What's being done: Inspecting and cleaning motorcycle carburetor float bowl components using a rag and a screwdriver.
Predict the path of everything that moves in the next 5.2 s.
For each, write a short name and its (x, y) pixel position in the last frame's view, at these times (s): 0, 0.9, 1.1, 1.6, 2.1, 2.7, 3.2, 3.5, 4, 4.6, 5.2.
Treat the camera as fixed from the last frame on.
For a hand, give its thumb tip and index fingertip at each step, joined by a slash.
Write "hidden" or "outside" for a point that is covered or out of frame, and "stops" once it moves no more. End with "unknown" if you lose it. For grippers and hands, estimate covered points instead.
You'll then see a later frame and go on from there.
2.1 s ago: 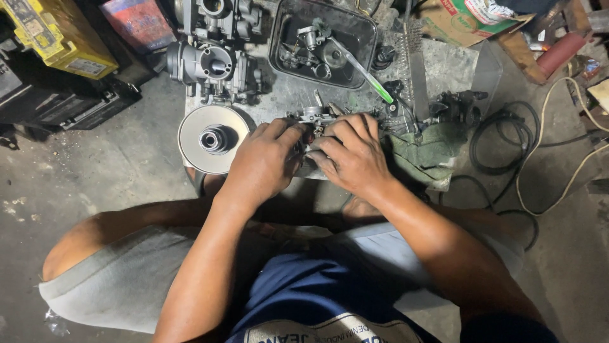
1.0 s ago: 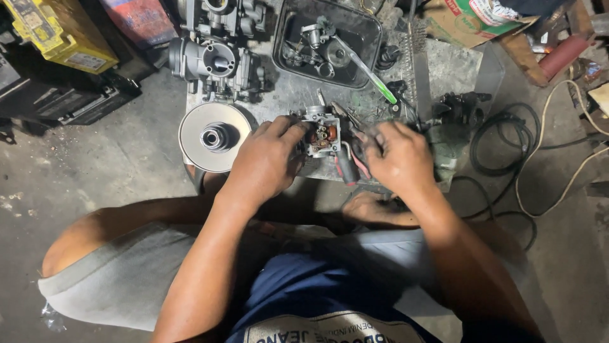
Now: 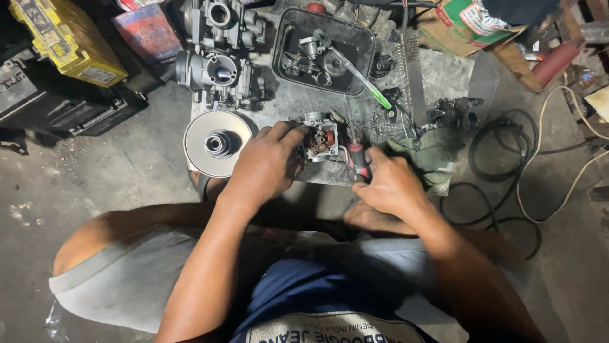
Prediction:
red and black screwdriver: (358, 160) (331, 162) (332, 161) (359, 144) (374, 145) (371, 142) (398, 71) (369, 88) (357, 98) (350, 105) (342, 118)
left hand: (296, 168)/(304, 132) (303, 135)/(306, 124) (299, 130)/(303, 124) (303, 135)/(308, 132) (302, 134)/(307, 125) (321, 147)/(327, 137) (343, 106)/(341, 92) (324, 133)/(325, 90) (306, 155)/(311, 105) (308, 148)/(308, 115) (306, 141)/(302, 117)
right hand: (363, 187)/(369, 167) (365, 190)/(366, 155) (365, 189)/(364, 155) (379, 167)/(372, 143) (390, 163)/(385, 138) (383, 156)/(393, 118) (348, 104)/(361, 74) (335, 113)/(342, 95) (327, 120)/(331, 107) (325, 126)/(327, 113) (327, 139)/(335, 130)

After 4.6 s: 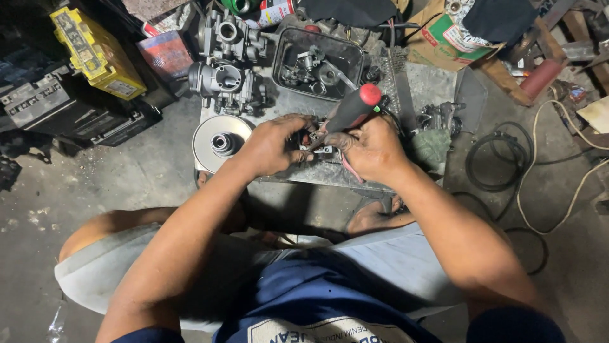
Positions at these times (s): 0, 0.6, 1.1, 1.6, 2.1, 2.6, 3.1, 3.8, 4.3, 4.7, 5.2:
red and black screwdriver: (344, 114) (337, 125) (342, 122) (345, 116) (342, 118) (342, 120) (336, 131) (340, 132) (341, 139) (333, 139) (333, 138)
right hand: (323, 134)/(325, 122) (325, 145)/(332, 136) (327, 144)/(337, 137) (326, 137)/(380, 81) (335, 134)/(353, 88) (329, 130)/(351, 92) (324, 143)/(338, 110) (331, 145)/(337, 106) (329, 151)/(336, 113) (327, 149)/(327, 118) (337, 145)/(326, 115)

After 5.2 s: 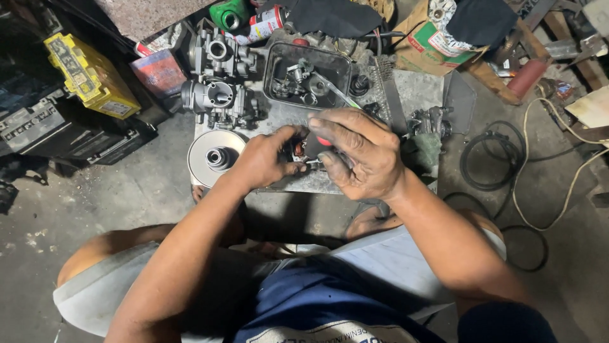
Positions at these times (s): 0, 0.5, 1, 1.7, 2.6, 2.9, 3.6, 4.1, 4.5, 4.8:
right hand: (322, 151)/(309, 123) (323, 168)/(308, 131) (310, 163)/(308, 132) (308, 156)/(311, 133) (303, 161)/(309, 133) (324, 164)/(308, 130) (326, 153)/(313, 121) (324, 163)/(307, 127) (304, 162)/(304, 135) (317, 158)/(303, 130)

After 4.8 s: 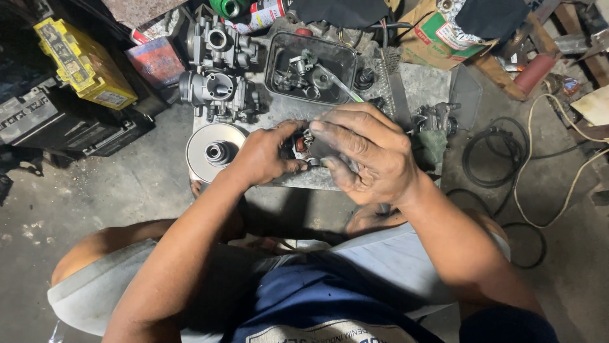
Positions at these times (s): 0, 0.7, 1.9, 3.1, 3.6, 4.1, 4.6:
right hand: (324, 154)/(310, 126) (317, 158)/(311, 128) (316, 165)/(308, 129) (316, 166)/(304, 140) (316, 167)/(303, 138) (314, 161)/(308, 137) (318, 162)/(317, 128)

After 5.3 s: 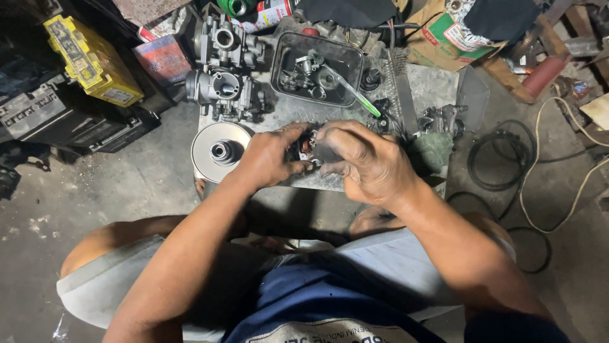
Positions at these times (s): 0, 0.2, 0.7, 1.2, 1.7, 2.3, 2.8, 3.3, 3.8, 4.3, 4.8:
red and black screwdriver: (326, 152) (327, 153) (331, 138) (340, 132) (332, 116) (315, 137) (286, 112) (284, 124) (283, 126) (289, 125) (297, 126)
left hand: (302, 168)/(304, 128) (304, 168)/(304, 128) (305, 167)/(307, 128) (299, 167)/(302, 129) (319, 150)/(312, 92) (324, 150)/(325, 125) (290, 128)/(285, 114) (291, 137)/(285, 129) (293, 136)/(286, 129) (301, 132)/(294, 128) (310, 133)/(302, 129)
right hand: (319, 164)/(319, 136) (319, 161)/(316, 137) (315, 155)/(329, 108) (351, 126)/(338, 118) (385, 120)/(366, 101) (335, 129)/(326, 126) (389, 139)/(389, 125) (391, 155)/(392, 149) (381, 152)/(388, 149) (380, 153)/(382, 148) (378, 156)/(379, 147)

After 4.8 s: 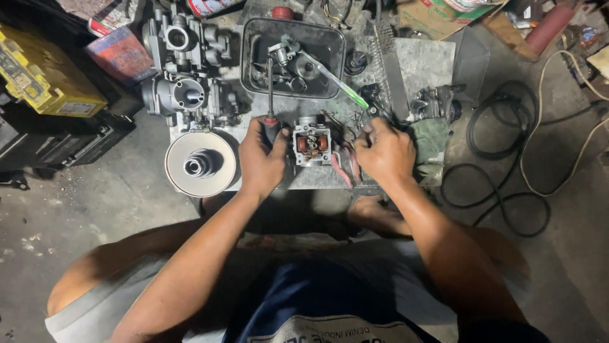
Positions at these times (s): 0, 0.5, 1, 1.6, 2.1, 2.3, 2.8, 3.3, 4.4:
small brass carburetor jet: hidden (359, 147) (322, 144) (310, 147) stops
right hand: (365, 143)/(366, 132) (351, 143)/(349, 140) (330, 141)/(321, 139) (314, 146)/(314, 144) (316, 148)/(313, 147) (318, 146)/(311, 147) (321, 147)/(317, 144) stops

